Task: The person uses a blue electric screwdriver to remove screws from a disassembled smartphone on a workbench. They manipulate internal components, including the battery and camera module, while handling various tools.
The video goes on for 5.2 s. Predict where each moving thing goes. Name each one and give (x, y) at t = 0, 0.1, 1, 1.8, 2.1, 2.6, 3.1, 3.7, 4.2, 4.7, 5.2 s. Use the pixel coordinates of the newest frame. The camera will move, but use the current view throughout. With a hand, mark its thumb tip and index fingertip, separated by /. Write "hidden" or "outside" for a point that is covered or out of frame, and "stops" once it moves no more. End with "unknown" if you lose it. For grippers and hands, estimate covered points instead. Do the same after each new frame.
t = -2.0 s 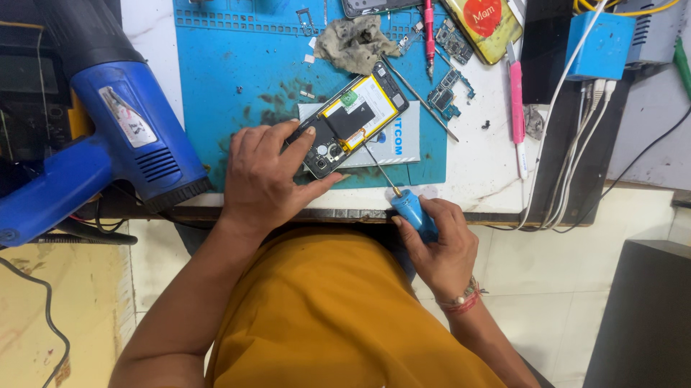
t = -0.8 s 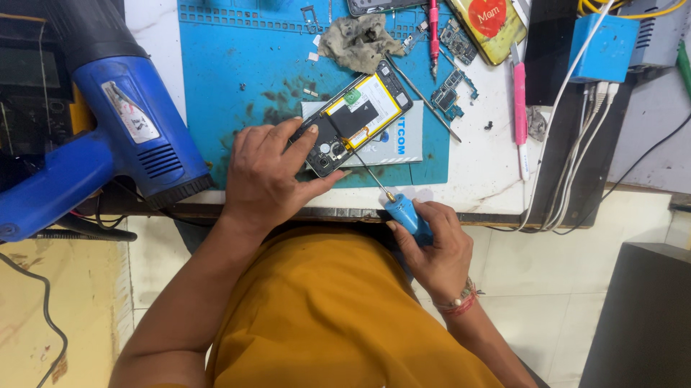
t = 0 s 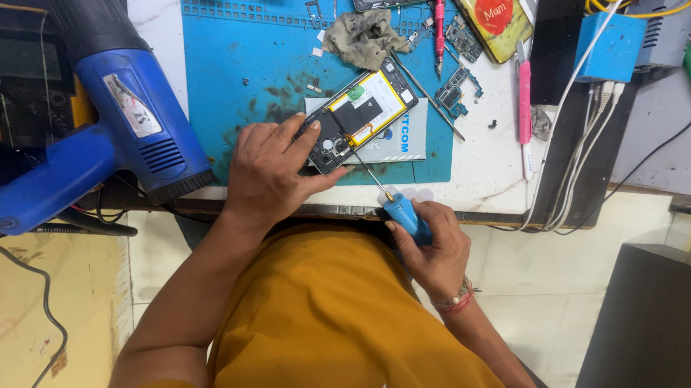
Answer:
blue electric screwdriver: (407, 217) (407, 217) hidden (403, 217) (403, 218) (399, 219) (395, 219) (396, 216) (412, 250) (415, 258) (458, 211)
left hand: (339, 174)/(312, 127) (339, 174)/(312, 127) (341, 174)/(312, 127) (340, 177)/(311, 126) (338, 177)/(311, 127) (338, 178)/(311, 126) (336, 184)/(311, 126) (341, 189)/(311, 127) (341, 245)/(350, 237) (325, 233)/(326, 231) (321, 245)/(307, 254)

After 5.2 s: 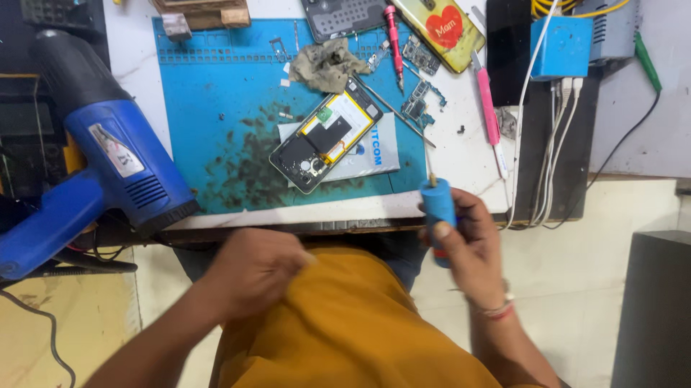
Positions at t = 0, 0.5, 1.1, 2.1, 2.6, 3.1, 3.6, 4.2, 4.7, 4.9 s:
blue electric screwdriver: (439, 216) (342, 237) (352, 231) (341, 233) (345, 260) (341, 280) (335, 290) (379, 202) (434, 197) (427, 203)
pink-handled scalpel: (487, 103) (489, 91) (404, 172) (469, 110) (446, 117) stops
left hand: (306, 259)/(298, 270) (365, 232)/(359, 189) (372, 228)/(360, 193) (354, 232)/(350, 200) (341, 270)/(362, 246) (341, 289)/(364, 268) (332, 290)/(358, 269) (373, 229)/(358, 167) (325, 191)/(297, 138) (343, 189)/(326, 136)
right hand: (439, 225)/(442, 194) (478, 100)/(502, 76) (424, 186)/(409, 168) (460, 110)/(477, 87) (409, 258)/(402, 249) (429, 285)/(431, 279) (484, 327)/(487, 320) (371, 225)/(373, 188) (418, 201)/(439, 179) (410, 206)/(431, 187)

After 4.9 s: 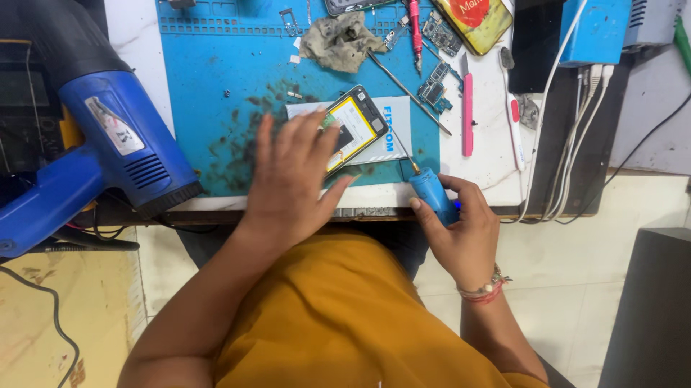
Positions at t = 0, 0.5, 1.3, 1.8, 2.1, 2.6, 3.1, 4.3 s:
blue electric screwdriver: (434, 197) (433, 201) (418, 176) (433, 156) (454, 125) (410, 112) (347, 111) (329, 144)
opened smartphone with yellow-edged battery: (329, 137) (329, 137) (327, 137) (322, 136) (308, 137) (308, 140) stops
left hand: (347, 181)/(331, 124) (356, 166)/(373, 126) (357, 168)/(371, 126) (352, 167)/(368, 125) (335, 172)/(357, 144) (338, 176)/(356, 147) (369, 195)/(359, 151) (374, 198)/(362, 144)
right hand: (416, 200)/(439, 181) (417, 201)/(442, 183) (402, 178)/(425, 158) (416, 165)/(435, 138) (446, 141)/(449, 108) (409, 130)/(404, 98) (362, 126)/(341, 95) (354, 164)/(321, 136)

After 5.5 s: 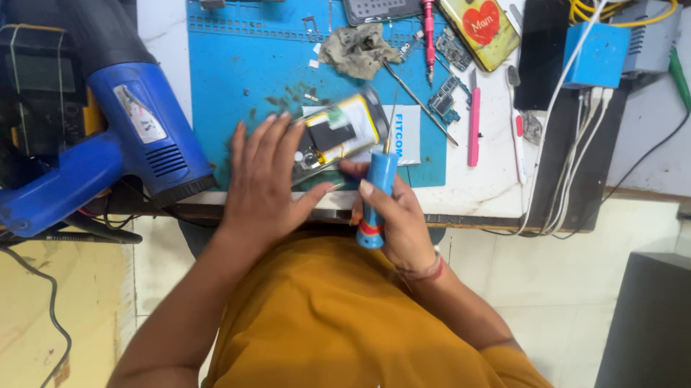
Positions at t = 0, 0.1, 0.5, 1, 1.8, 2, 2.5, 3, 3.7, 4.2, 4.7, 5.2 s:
blue electric screwdriver: (377, 194) (385, 182) (435, 178) (453, 186) (403, 144) (387, 138) (399, 149) (396, 152) (391, 149) (387, 145) (384, 144) (379, 141)
left hand: (330, 185)/(296, 122) (336, 205)/(301, 153) (362, 210)/(355, 172) (362, 179)/(354, 142) stops
right hand: (365, 189)/(353, 168) (375, 173)/(362, 152) (437, 178)/(432, 151) (438, 195)/(454, 170) (403, 157)/(405, 127) (389, 154)/(390, 121) (395, 163)/(401, 135) (392, 168)/(399, 139) (389, 163)/(395, 135) (388, 163)/(390, 132) (385, 162)/(386, 131) (379, 159)/(383, 128)

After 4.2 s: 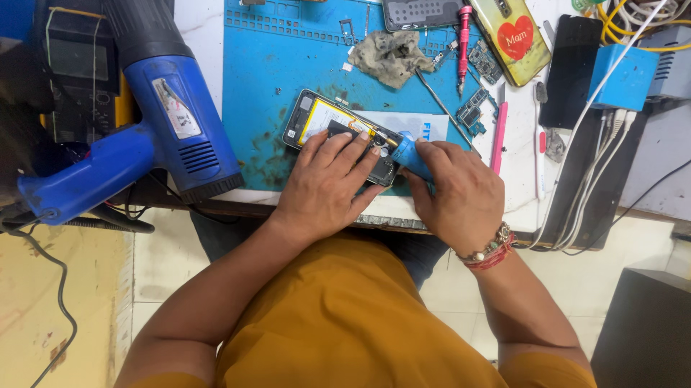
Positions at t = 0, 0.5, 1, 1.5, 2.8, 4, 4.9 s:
blue electric screwdriver: (413, 157) (411, 156) (406, 153) (403, 152) (401, 150) (439, 230) (478, 195)
right hand: (412, 175)/(419, 145) (410, 174)/(415, 144) (404, 171)/(412, 141) (401, 170)/(409, 138) (400, 164)/(406, 134) (429, 251)/(430, 217) (466, 204)/(479, 178)

